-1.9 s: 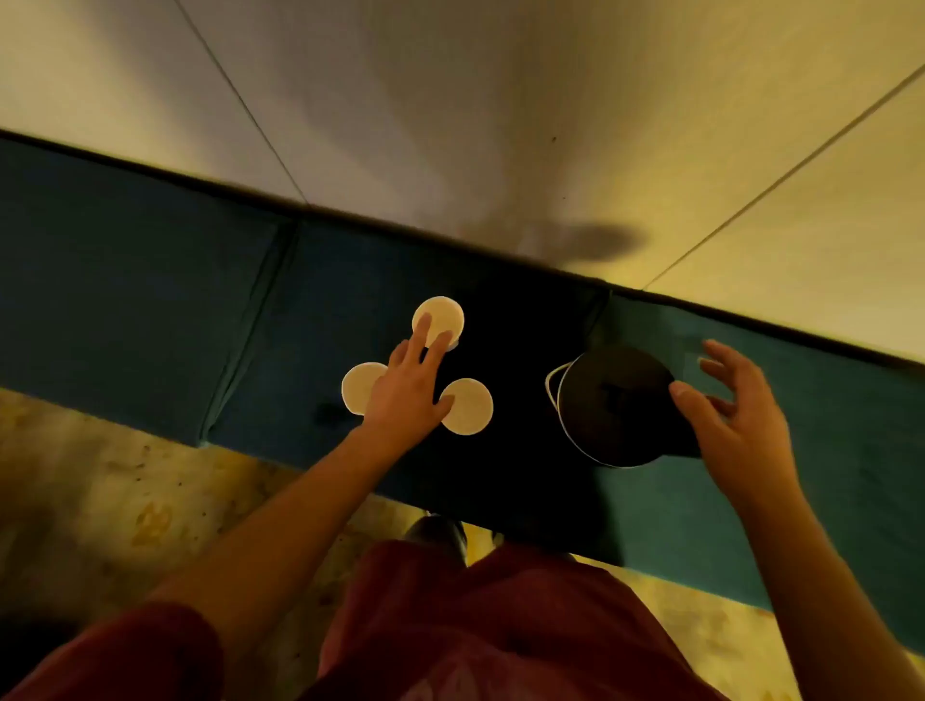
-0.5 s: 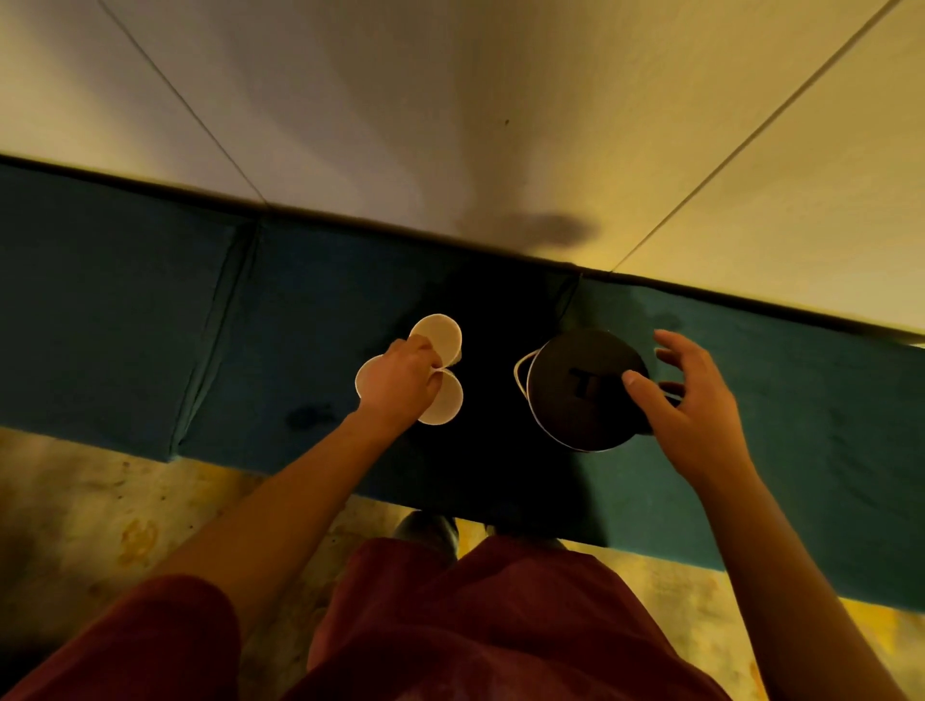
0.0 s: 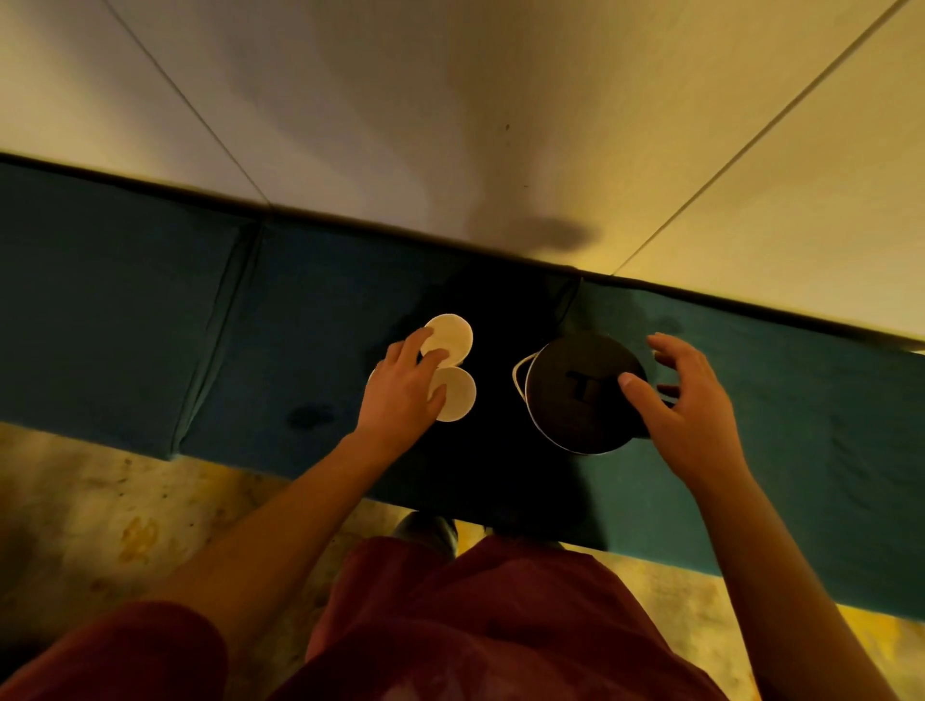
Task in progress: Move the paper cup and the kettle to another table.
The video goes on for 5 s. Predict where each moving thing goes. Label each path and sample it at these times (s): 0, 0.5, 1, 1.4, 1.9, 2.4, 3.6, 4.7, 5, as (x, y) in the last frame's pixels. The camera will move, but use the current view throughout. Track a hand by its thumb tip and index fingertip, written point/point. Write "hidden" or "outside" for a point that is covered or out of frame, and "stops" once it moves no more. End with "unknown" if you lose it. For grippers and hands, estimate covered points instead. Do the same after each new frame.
white paper cup: (448, 338) (448, 338) (443, 338) (446, 337) (440, 336) (419, 346) outside outside outside
white paper cup: (392, 384) (392, 384) (397, 381) (398, 368) (396, 370) (383, 396) outside hidden hidden
white paper cup: (449, 393) (449, 393) (456, 393) (458, 391) (457, 388) (452, 390) outside outside outside
black electric kettle: (585, 393) (585, 393) (585, 393) (583, 392) (582, 392) (579, 385) outside outside outside
left hand: (443, 394)/(440, 359) (437, 404)/(429, 364) (448, 381)/(449, 353) (448, 371)/(444, 364) (452, 364)/(440, 369) (444, 368)/(422, 384) outside outside outside
right hand: (625, 375)/(648, 336) (626, 375)/(649, 336) (628, 382)/(650, 344) (620, 391)/(632, 370) (626, 461)/(634, 436) (629, 448)/(640, 444) outside outside outside

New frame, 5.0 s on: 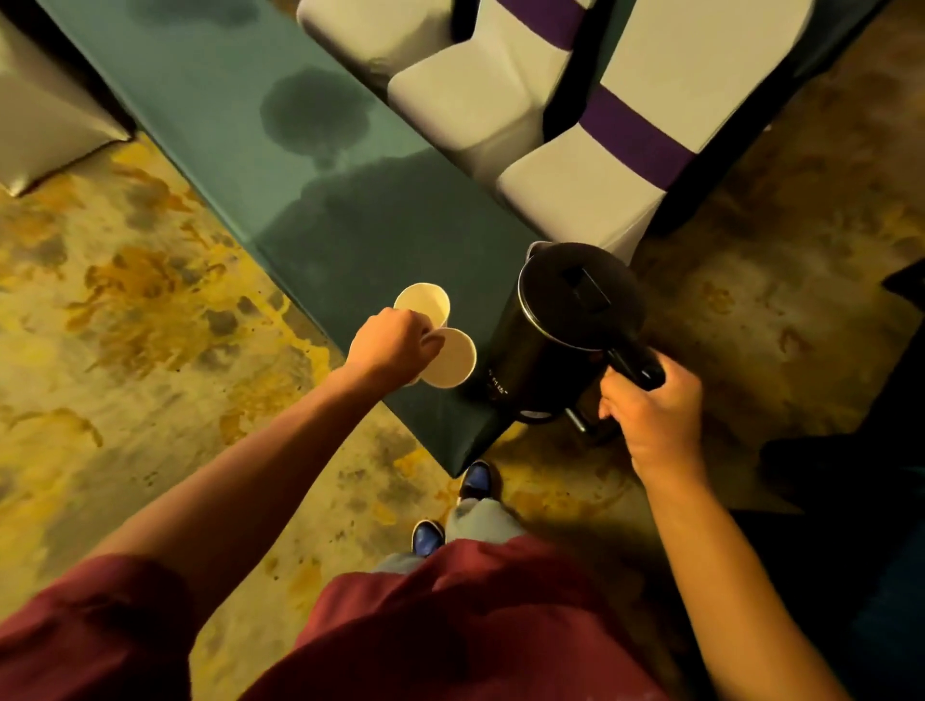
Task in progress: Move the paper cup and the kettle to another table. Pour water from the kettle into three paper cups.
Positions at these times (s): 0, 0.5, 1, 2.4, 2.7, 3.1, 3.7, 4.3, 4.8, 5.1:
white paper cup: (422, 305) (455, 254) (443, 255) (449, 263) stops
white paper cup: hidden (401, 268) (391, 248) (405, 272) (374, 262) stops
white paper cup: (447, 357) (454, 302) (425, 294) (438, 301) (420, 319) (407, 312) stops
black electric kettle: (567, 328) (563, 268) (533, 290) (525, 305) (525, 305) (525, 305) (525, 305) (522, 306) (430, 347) (416, 352)
left hand: (441, 336)/(427, 342) (455, 278)/(446, 282) (430, 271)/(428, 274) (401, 251)/(399, 263) (367, 241)/(362, 257) (375, 240)/(377, 240) (389, 307)/(360, 325) (397, 304)/(382, 316) (398, 307)/(383, 314) (395, 303)/(385, 307)
right hand: (604, 377)/(606, 388) (566, 304)/(571, 305) (504, 313)/(505, 327) (419, 315)/(429, 323) (389, 335)/(415, 332) (379, 337)/(416, 315) (486, 321)/(499, 336) (526, 321)/(493, 357) (449, 348)/(437, 400) (431, 344)/(425, 402)

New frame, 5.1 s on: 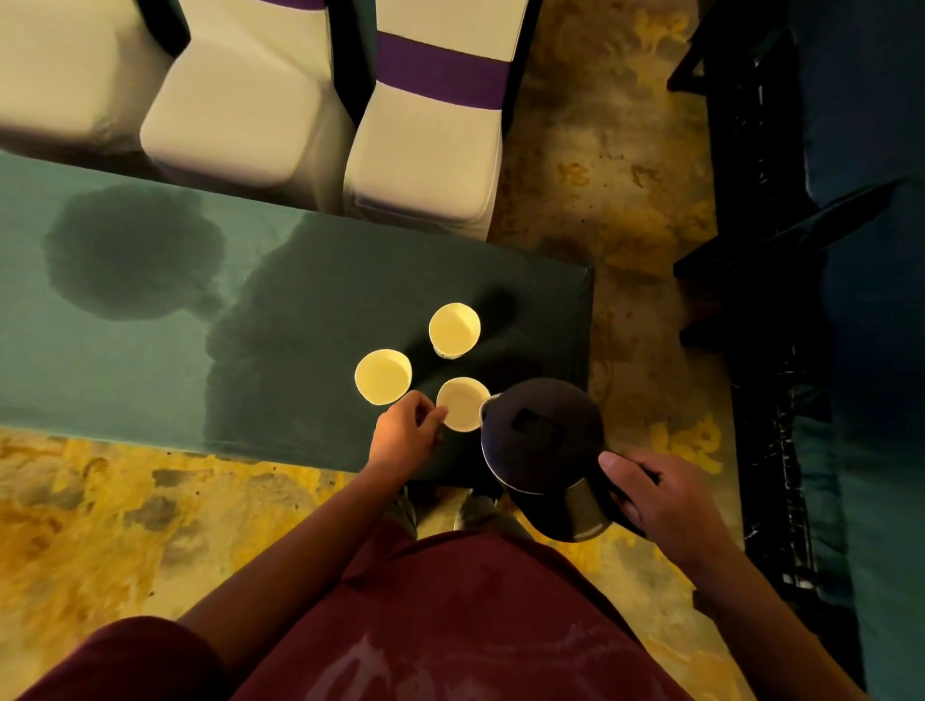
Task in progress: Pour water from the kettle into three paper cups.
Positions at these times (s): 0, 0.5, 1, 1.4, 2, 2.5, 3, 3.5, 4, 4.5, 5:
black electric kettle: (546, 452) (549, 458) (546, 452) (543, 453) (550, 461) (548, 457) (543, 440) (576, 403) (554, 364) (540, 352) (533, 348)
left hand: (443, 406)/(436, 417) (446, 406)/(437, 417) (445, 407)/(436, 418) (442, 408)/(436, 414) (444, 406)/(438, 414) (444, 406)/(439, 415) (440, 406)/(437, 418) (427, 356)/(430, 355) (436, 315)/(434, 309) (426, 311)/(431, 304) (430, 305)/(433, 299)
right hand: (605, 455)/(634, 505) (598, 455)/(613, 499) (588, 437)/(602, 483) (581, 439)/(600, 487) (581, 445)/(610, 495) (587, 444)/(614, 492) (606, 440)/(627, 482) (661, 409)/(648, 438) (613, 346)/(612, 390) (586, 320)/(582, 361) (565, 308)/(567, 349)

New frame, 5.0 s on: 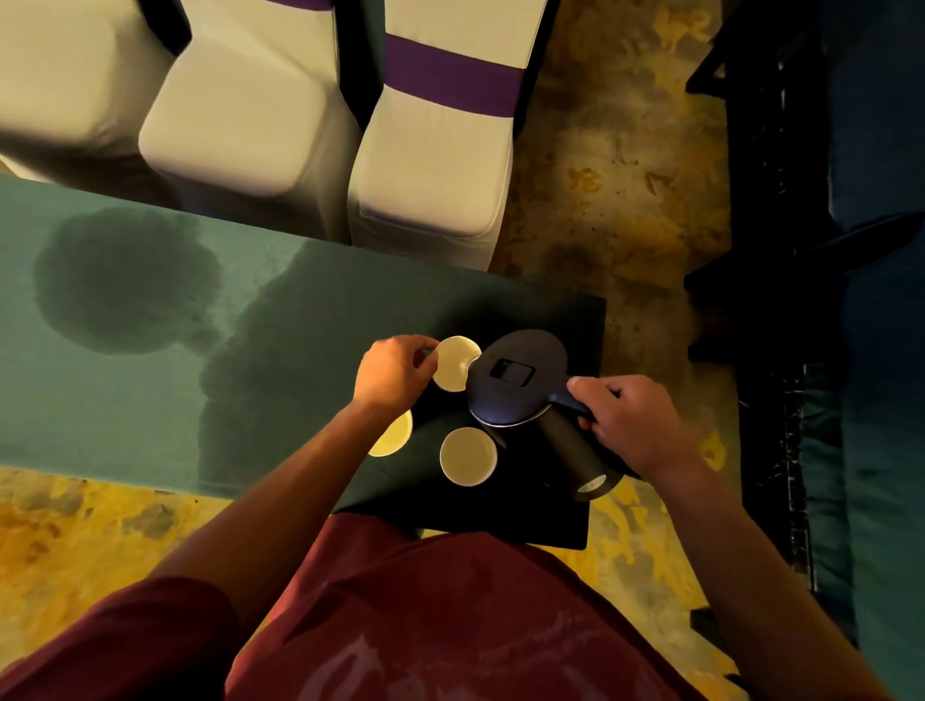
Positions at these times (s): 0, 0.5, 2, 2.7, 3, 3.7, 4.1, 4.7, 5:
white paper cup: (386, 431) (386, 431) (386, 431) (386, 433) (384, 441) (343, 443) stops
black electric kettle: (541, 408) (538, 404) (556, 423) (585, 583) (500, 641) (349, 577) (336, 565) stops
left hand: (433, 352)/(436, 343) (432, 348)/(433, 340) (399, 368)/(403, 363) (369, 413)/(373, 400) (355, 427)/(373, 411) (323, 425)/(342, 410) stops
right hand: (577, 378)/(577, 419) (571, 371)/(569, 411) (625, 433)/(613, 469) (698, 649)/(672, 683) (586, 683)/outside (398, 580)/(391, 654) (366, 554)/(367, 610) (365, 543)/(367, 602) (371, 544)/(369, 605)

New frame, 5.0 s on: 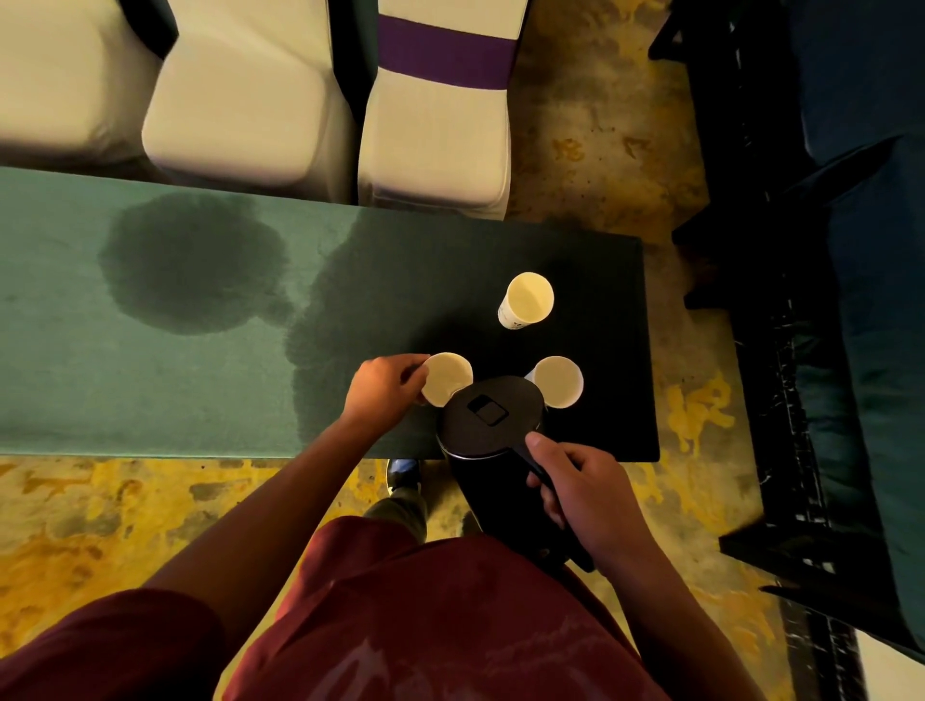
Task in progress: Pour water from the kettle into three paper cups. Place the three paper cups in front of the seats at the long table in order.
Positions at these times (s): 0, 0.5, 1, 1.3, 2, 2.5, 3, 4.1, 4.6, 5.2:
black electric kettle: (504, 458) (509, 459) (507, 452) (508, 454) (550, 446) (697, 390) (659, 291) (655, 307) stops
left hand: (426, 366)/(433, 359) (425, 366)/(432, 358) (427, 366)/(431, 358) (427, 366)/(432, 359) (432, 362)/(433, 362) (430, 362)/(434, 368) (424, 358)/(424, 383) (388, 392)/(401, 392) (392, 387)/(410, 386) (408, 379)/(424, 382)
right hand: (532, 435)/(536, 489) (534, 432)/(539, 487) (530, 423)/(535, 475) (535, 434)/(542, 487) (649, 479)/(633, 510) (804, 423)/(760, 457) (719, 325)/(698, 345) (517, 352)/(512, 316) (463, 374)/(472, 349) (473, 348)/(460, 342)

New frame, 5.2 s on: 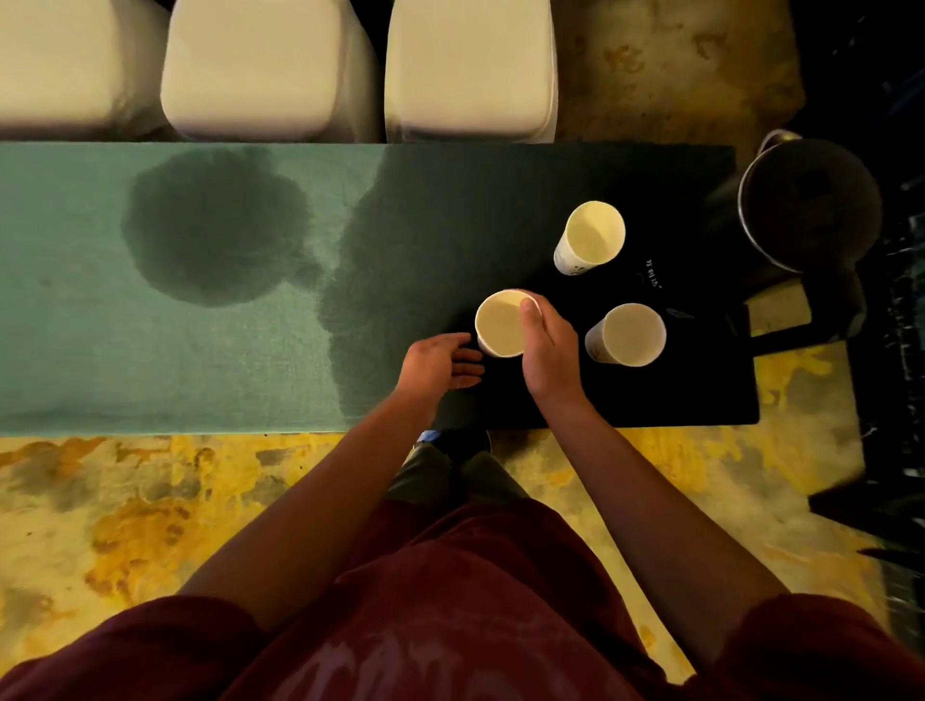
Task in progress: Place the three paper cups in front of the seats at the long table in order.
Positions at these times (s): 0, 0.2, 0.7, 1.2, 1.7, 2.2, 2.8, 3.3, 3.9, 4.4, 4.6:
white paper cup: (507, 324) (518, 313) (523, 273) (428, 166) (390, 154) (399, 154) (398, 165) stops
white paper cup: (627, 335) (627, 335) (627, 335) (627, 335) (627, 335) (627, 335) (627, 335) (627, 335) (630, 334) (652, 328) (665, 333)
left hand: (454, 342)/(472, 343) (477, 311)/(500, 314) (510, 276)/(528, 258) (421, 175)/(428, 147) (384, 146)/(399, 142) (384, 201)/(420, 206) (397, 233)/(435, 244) (509, 307)/(532, 310) (562, 338)/(578, 349) (609, 324)/(615, 332) (637, 319)/(656, 321)
right hand: (527, 301)/(511, 295) (544, 286)/(518, 276) (563, 225)/(526, 206) (445, 107)/(415, 100) (401, 106)/(380, 112) (418, 124)/(402, 123) (450, 114)/(457, 111) (669, 302)/(668, 274) (654, 330)/(643, 311) (689, 314)/(665, 304) (709, 316)/(681, 304)

